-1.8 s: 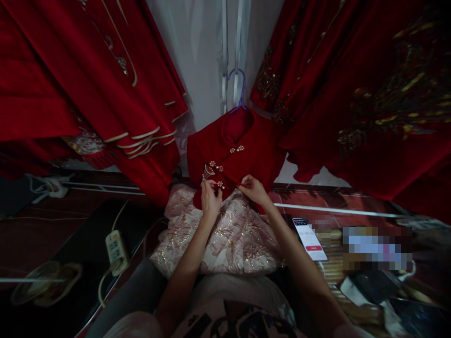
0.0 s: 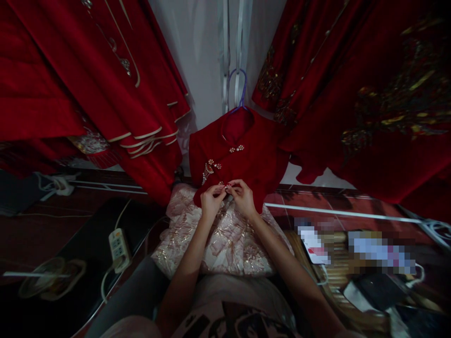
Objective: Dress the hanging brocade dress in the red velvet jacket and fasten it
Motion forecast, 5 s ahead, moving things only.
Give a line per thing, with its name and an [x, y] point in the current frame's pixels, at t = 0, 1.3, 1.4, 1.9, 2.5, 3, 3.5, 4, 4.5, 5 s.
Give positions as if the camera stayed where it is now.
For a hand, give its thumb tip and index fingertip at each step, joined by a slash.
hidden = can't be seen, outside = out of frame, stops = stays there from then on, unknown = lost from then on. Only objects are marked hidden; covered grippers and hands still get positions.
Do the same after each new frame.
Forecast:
red velvet jacket: [237, 158] [238, 157] [238, 157] [239, 159] [240, 160] [244, 162] [245, 161] [241, 159] [244, 130] [241, 147]
left hand: [225, 190]/[225, 187] [225, 191]/[224, 190] [225, 191]/[223, 191] [215, 166]/[217, 166] unknown
right hand: [230, 187]/[230, 185] [228, 191]/[227, 187] [228, 190]/[227, 188] [242, 191]/[240, 185] [241, 193]/[239, 187] [251, 199]/[248, 193] [248, 169]/[248, 166] [220, 145]/[239, 138] [275, 125]/[278, 138] unknown

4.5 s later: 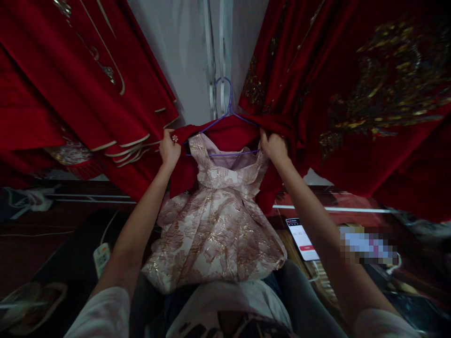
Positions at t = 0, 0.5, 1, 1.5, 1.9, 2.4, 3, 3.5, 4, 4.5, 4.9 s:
red velvet jacket: [229, 136] [229, 151] [189, 202] stops
pink and gold brocade dress: [221, 218] [221, 218] [225, 215] [225, 215] [222, 224] [222, 228] [225, 226] [226, 225] [225, 219] [223, 216] [222, 214]
left hand: [176, 142]/[176, 131] [178, 172]/[179, 170] [198, 157]/[187, 142] [191, 141]/[192, 136] [196, 166]/[197, 170] [235, 167]/[235, 169] [234, 169]/[235, 172] [236, 168]/[239, 171] [201, 149]/[202, 150] [180, 150]/[183, 151] [181, 139]/[190, 142]

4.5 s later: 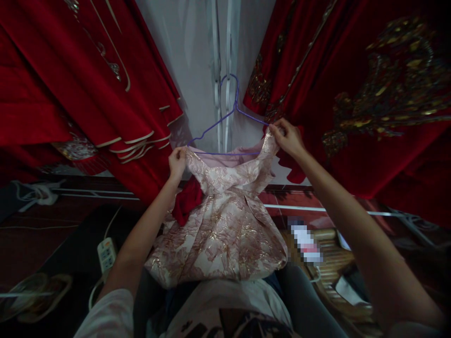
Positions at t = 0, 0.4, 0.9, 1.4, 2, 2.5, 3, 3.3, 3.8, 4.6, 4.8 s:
red velvet jacket: [187, 201] [187, 201] [184, 198] [177, 183] [180, 168] [201, 155] [195, 152] [202, 148] [217, 145] [226, 143] [228, 143]
left hand: [183, 148]/[186, 149] [185, 137]/[194, 140] [194, 192]/[194, 189] [183, 160]/[184, 162] [190, 128]/[186, 130] [209, 116]/[206, 122] [201, 114]/[206, 119] [201, 115]/[207, 119] [202, 114]/[206, 121] [205, 118]/[208, 123] [205, 118]/[208, 123]
right hand: [271, 126]/[269, 128] [271, 127]/[270, 131] [269, 128]/[270, 132] [269, 128]/[269, 132] [272, 125]/[274, 129] [252, 131]/[262, 140] [226, 151]/[220, 154] [225, 152]/[228, 153] [255, 123]/[253, 121] [280, 122]/[282, 119] [285, 123]/[280, 120]

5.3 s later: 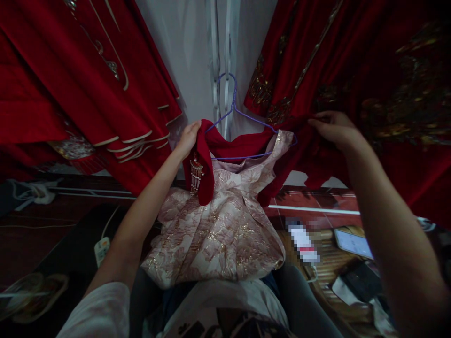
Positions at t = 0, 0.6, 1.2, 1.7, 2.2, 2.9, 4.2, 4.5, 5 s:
red velvet jacket: [231, 147] [229, 148] [227, 160] stops
left hand: [201, 119]/[204, 125] [218, 150]/[218, 152] [222, 160]/[218, 157] [221, 163]/[223, 159] [219, 163]/[224, 159] [225, 162]/[226, 163] [210, 182]/[208, 177] [211, 178]/[205, 175] [209, 174]/[205, 168]
right hand: [306, 120]/[309, 120] [231, 162]/[236, 156] [227, 168]/[228, 154] [228, 163]/[229, 155] [230, 159]/[230, 155] [226, 161]/[230, 155] [216, 183]/[219, 175] [217, 180]/[219, 176] [210, 174]/[211, 169]

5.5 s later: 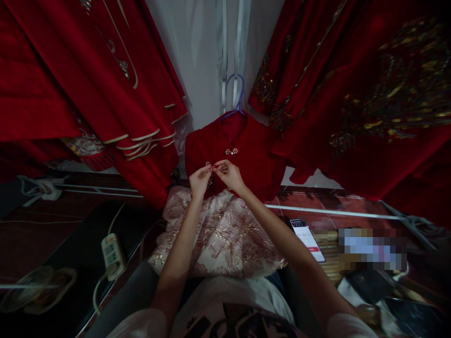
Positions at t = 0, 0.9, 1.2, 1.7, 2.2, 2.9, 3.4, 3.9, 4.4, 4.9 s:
left hand: [212, 171]/[210, 166] [210, 178]/[207, 176] [216, 191]/[214, 183] [214, 186]/[208, 181] stops
right hand: [215, 169]/[216, 166] [227, 174]/[225, 171] [232, 191]/[234, 186] [228, 195]/[229, 192] [216, 183]/[219, 181] [215, 181]/[215, 181] [218, 181]/[216, 181] [218, 181]/[216, 181] [223, 177]/[222, 176] [218, 182]/[219, 180]

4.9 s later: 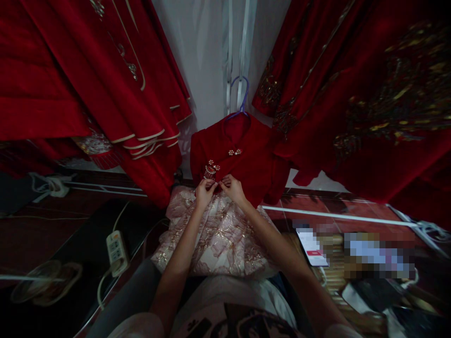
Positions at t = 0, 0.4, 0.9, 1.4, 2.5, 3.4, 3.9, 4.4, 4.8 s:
red velvet jacket: [239, 160] [238, 160] [238, 164] [239, 163] [242, 163] [237, 136] [238, 147] [194, 201] [193, 200]
pink and gold brocade dress: [223, 236] [223, 236] [223, 236] [223, 236] [223, 236] [223, 236] [223, 236] [231, 213] [232, 214]
left hand: [217, 184]/[215, 183] [218, 186]/[214, 185] [215, 168]/[216, 167] [220, 167]/[222, 168] [239, 156]/[241, 156] [189, 130]/[191, 121] unknown
right hand: [221, 183]/[222, 180] [221, 184]/[221, 183] [234, 197]/[232, 195] [233, 198]/[232, 197] [240, 195]/[239, 193] [266, 133]/[275, 133] [280, 129]/[285, 141] [285, 131]/[286, 137] [288, 132]/[287, 133]

